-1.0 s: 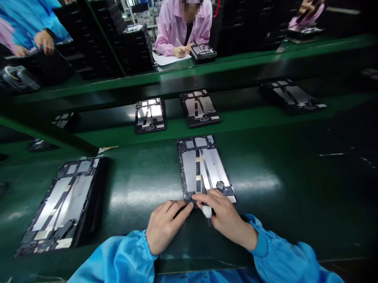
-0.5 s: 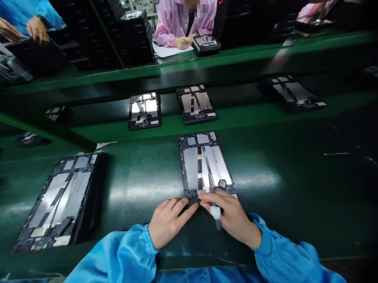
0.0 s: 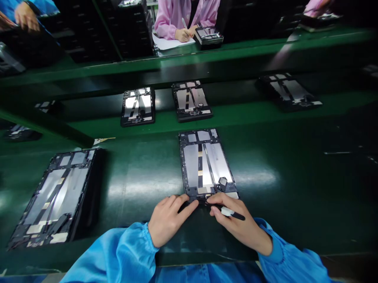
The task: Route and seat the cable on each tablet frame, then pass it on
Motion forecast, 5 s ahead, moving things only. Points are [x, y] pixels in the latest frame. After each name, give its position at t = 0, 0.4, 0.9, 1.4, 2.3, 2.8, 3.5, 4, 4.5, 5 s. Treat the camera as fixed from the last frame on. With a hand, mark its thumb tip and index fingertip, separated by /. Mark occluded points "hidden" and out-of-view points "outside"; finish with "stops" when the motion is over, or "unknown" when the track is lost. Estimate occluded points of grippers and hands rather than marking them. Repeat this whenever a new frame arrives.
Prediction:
black tweezers with white label: [227, 211] [238, 207] [225, 215] [232, 216] [211, 178] [208, 179] [211, 179] [224, 184] [225, 185] [231, 185]
left hand: [186, 208]/[197, 200] [184, 208]/[195, 202] [185, 210]/[194, 204] [206, 242]/[216, 236] [184, 211]/[191, 204] [183, 210]/[190, 204] [182, 212]/[194, 203] [181, 208]/[193, 202] [184, 209]/[197, 201] [191, 209]/[204, 201]
right hand: [213, 206]/[208, 205] [221, 203]/[215, 201] [212, 212]/[205, 210] [218, 219]/[222, 222] [197, 184]/[203, 186] [196, 185]/[202, 187] [201, 182]/[206, 186] [211, 185]/[214, 191] [212, 186]/[215, 192] [219, 185]/[222, 192]

